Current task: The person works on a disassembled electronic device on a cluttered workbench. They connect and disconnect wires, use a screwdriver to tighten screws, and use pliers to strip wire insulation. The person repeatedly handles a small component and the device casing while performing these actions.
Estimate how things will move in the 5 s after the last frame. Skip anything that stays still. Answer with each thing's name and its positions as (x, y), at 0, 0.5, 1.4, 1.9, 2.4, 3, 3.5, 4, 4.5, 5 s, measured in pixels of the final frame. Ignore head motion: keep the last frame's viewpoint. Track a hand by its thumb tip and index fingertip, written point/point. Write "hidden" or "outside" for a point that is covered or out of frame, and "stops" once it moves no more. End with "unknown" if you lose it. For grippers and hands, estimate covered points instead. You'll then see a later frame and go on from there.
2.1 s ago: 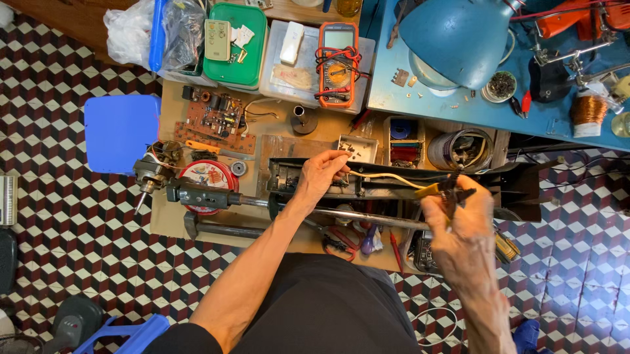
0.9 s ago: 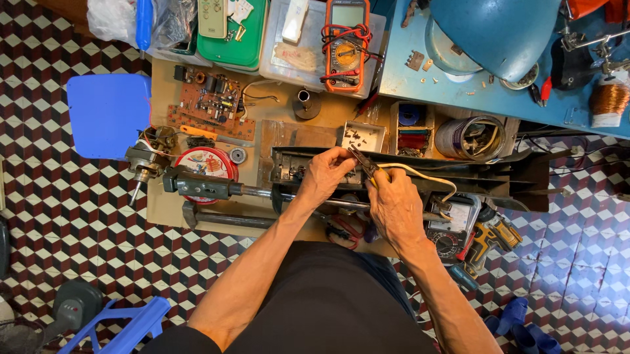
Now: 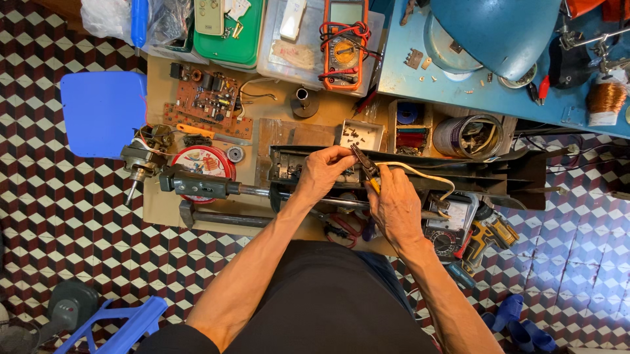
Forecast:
yellow-handled pliers: (369, 170) (400, 175) (372, 172) (371, 172) (373, 169) (372, 166) (419, 166) (419, 206) (395, 246) (388, 227)
left hand: (352, 159)/(355, 157) (353, 155)/(356, 151) (350, 156)/(354, 150) (351, 155)/(354, 151) (354, 153)/(354, 151) (353, 145)/(354, 146) (342, 143)/(345, 137) (347, 141)/(349, 134) (337, 144)/(338, 139) (328, 149)/(324, 148)
right hand: (370, 189)/(381, 164) (391, 175)/(396, 164) (377, 189)/(381, 157) (376, 187)/(382, 160) (381, 180)/(387, 171) (377, 174)/(375, 169) (411, 170)/(410, 186) (412, 211)/(405, 211) (396, 260)/(395, 264) (383, 230)/(393, 224)

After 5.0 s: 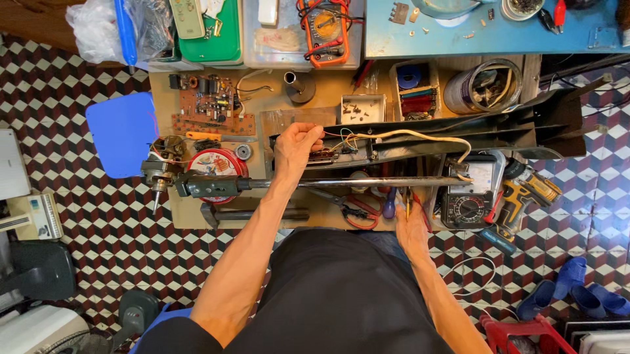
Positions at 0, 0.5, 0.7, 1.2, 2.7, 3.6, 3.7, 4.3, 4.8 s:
push-button switch assembly: (321, 155) (321, 155) (321, 155) hidden (328, 129) (344, 89) (342, 89) (330, 100) (331, 104)
cream cord with thin wire leads: (396, 132) (385, 133) (366, 136) (382, 138) (409, 126) (434, 117) (435, 119) (436, 127) (445, 127)
left hand: (318, 129)/(316, 129) (309, 129)/(306, 129) (302, 128)/(302, 129) (314, 132)/(313, 134) (326, 134)/(328, 122) (350, 81)/(341, 61) (347, 81)/(341, 65) (336, 89)/(325, 73) (336, 91)/(325, 76)
right hand: (399, 205)/(411, 197) (395, 172)/(398, 167) (377, 143)/(379, 126) (320, 140)/(324, 135) (345, 128)/(340, 120) (362, 104)/(352, 100) (360, 104)/(351, 109) (361, 100)/(356, 97) (365, 89)/(357, 96)

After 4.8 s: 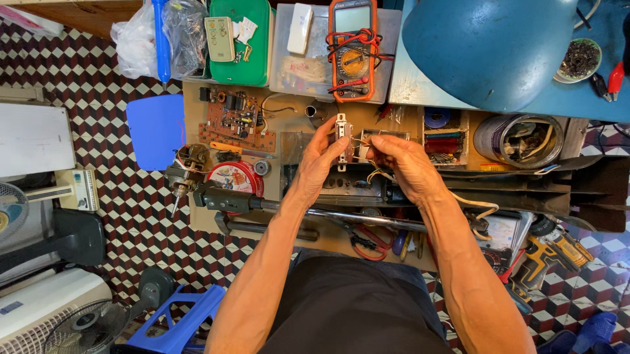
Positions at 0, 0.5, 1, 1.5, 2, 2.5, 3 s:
push-button switch assembly: (344, 142) (346, 142) (338, 151) (327, 158) (326, 160) (323, 160) (322, 165)
cream cord with thin wire leads: (455, 197) (459, 200) (386, 178) (386, 177) (384, 180) (386, 179) (410, 180)
left hand: (344, 140)/(339, 117) (345, 139)/(344, 120) (339, 148)/(341, 131) (326, 156)/(331, 134) (325, 156)/(331, 136) (320, 159)/(327, 135) (320, 167)/(323, 145)
right hand: (375, 141)/(367, 145) (373, 150)/(368, 150) (379, 145)/(369, 144) (389, 138)/(377, 138) (387, 140)/(374, 139) (395, 159)/(392, 150) (356, 190)/(364, 184)

